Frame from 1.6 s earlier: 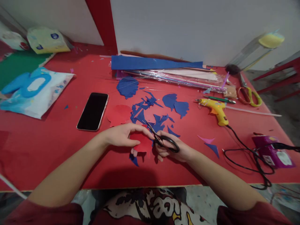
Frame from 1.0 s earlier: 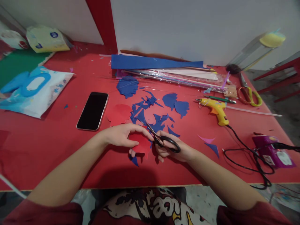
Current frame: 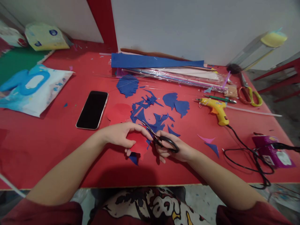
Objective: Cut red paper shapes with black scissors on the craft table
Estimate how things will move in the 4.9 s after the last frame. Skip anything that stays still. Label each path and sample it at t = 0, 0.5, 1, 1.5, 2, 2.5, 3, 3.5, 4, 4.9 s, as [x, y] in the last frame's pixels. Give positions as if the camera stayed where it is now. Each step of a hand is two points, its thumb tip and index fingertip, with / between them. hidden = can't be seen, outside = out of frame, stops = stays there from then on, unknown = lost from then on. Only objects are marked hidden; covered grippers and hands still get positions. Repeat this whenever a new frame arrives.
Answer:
black-handled scissors: [158, 138] [158, 141] [158, 142] [158, 141] [161, 136] [170, 130] [175, 126] [173, 121] [178, 121] [176, 120]
red paper shape with blue backing: [138, 144] [134, 146] [132, 147] [133, 147] [144, 159] [149, 147] [154, 140] [151, 136] [158, 135] [156, 115]
left hand: [130, 146]/[151, 141] [124, 146]/[146, 147] [124, 147]/[144, 149] [123, 147]/[143, 150] [134, 157]/[153, 164] [142, 145]/[155, 147] [150, 138]/[158, 137] [147, 133]/[156, 129] [158, 131]/[165, 128] [156, 109]/[163, 107]
right hand: [163, 143]/[160, 141] [161, 144]/[160, 143] [161, 145]/[160, 144] [159, 145]/[159, 142] [152, 148]/[164, 135] [157, 139]/[173, 131] [162, 133]/[177, 128] [168, 127]/[171, 122] [169, 128]/[176, 120] [174, 126]/[172, 120]

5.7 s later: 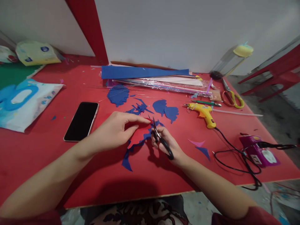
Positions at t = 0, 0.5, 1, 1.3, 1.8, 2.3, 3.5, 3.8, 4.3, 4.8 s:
red paper shape with blue backing: [139, 133] [138, 133] [138, 132] [138, 132] [138, 132] [138, 132] [137, 132] [140, 136] [145, 135] [139, 129]
left hand: [139, 124]/[150, 124] [135, 126]/[148, 124] [135, 125]/[147, 123] [134, 125]/[147, 123] [134, 125]/[147, 123] [135, 125]/[148, 124] [135, 125]/[148, 124] [137, 128]/[151, 128] [143, 129]/[153, 127] [137, 123]/[147, 125]
right hand: [158, 144]/[153, 133] [158, 144]/[152, 135] [158, 145]/[152, 136] [158, 145]/[152, 136] [158, 145]/[152, 136] [159, 146]/[152, 137] [158, 148]/[152, 140] [159, 139]/[155, 132] [160, 139]/[155, 129] [157, 146]/[151, 135]

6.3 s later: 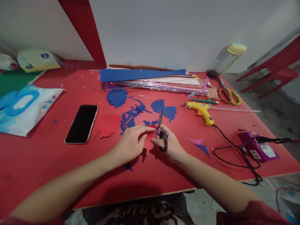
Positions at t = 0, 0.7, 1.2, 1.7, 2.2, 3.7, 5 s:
black-handled scissors: [161, 131] [165, 128] [161, 132] [155, 134] [158, 135] [164, 133] [166, 133]
red paper shape with blue backing: [149, 139] [150, 132] [145, 137] [135, 118] [140, 120] [148, 133] [147, 133]
left hand: [146, 134]/[155, 131] [147, 134]/[152, 135] [144, 139]/[149, 140] [135, 123]/[139, 120] [138, 124]/[145, 122] [144, 135]/[152, 137] [148, 139]/[152, 139]
right hand: [149, 139]/[155, 129] [153, 136]/[159, 127] [150, 142]/[153, 132] [148, 144]/[147, 131] [154, 142]/[150, 131] [152, 140]/[158, 131] [152, 139]/[159, 129]

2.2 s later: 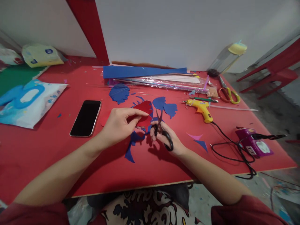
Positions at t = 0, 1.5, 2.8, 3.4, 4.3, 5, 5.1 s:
black-handled scissors: [160, 128] [165, 128] [167, 128] [155, 134] [153, 136] stops
red paper shape with blue backing: [142, 114] [150, 128] [149, 127] [134, 108] [138, 116] stops
left hand: [141, 117]/[148, 116] [146, 129]/[154, 131] [149, 133]/[154, 133] [137, 116]/[141, 112] [139, 123]/[145, 120] [139, 124]/[145, 116] [138, 124]/[145, 116]
right hand: [155, 135]/[152, 125] [154, 133]/[159, 126] [154, 133]/[160, 124] [146, 144]/[155, 128] [152, 144]/[150, 136] stops

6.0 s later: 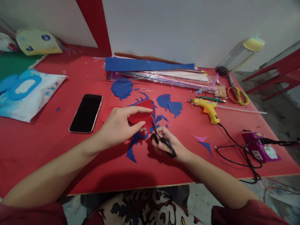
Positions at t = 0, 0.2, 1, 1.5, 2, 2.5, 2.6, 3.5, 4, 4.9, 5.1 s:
red paper shape with blue backing: [142, 114] [142, 114] [143, 116] [144, 117] [147, 118] stops
left hand: [144, 121]/[150, 112] [143, 121]/[150, 111] [144, 123]/[151, 113] [146, 125]/[151, 118] [154, 127]/[156, 122] [154, 126]/[155, 121] [154, 127]/[155, 121] [155, 127]/[155, 121] [155, 127]/[155, 121] [154, 126]/[154, 119] [153, 124]/[153, 118]
right hand: [158, 144]/[156, 137] [158, 144]/[157, 137] [160, 145]/[157, 138] [164, 145]/[158, 139] [169, 142]/[161, 138] [167, 140]/[160, 137] [166, 140]/[159, 137] [164, 141]/[160, 137] [163, 140]/[159, 137] stops

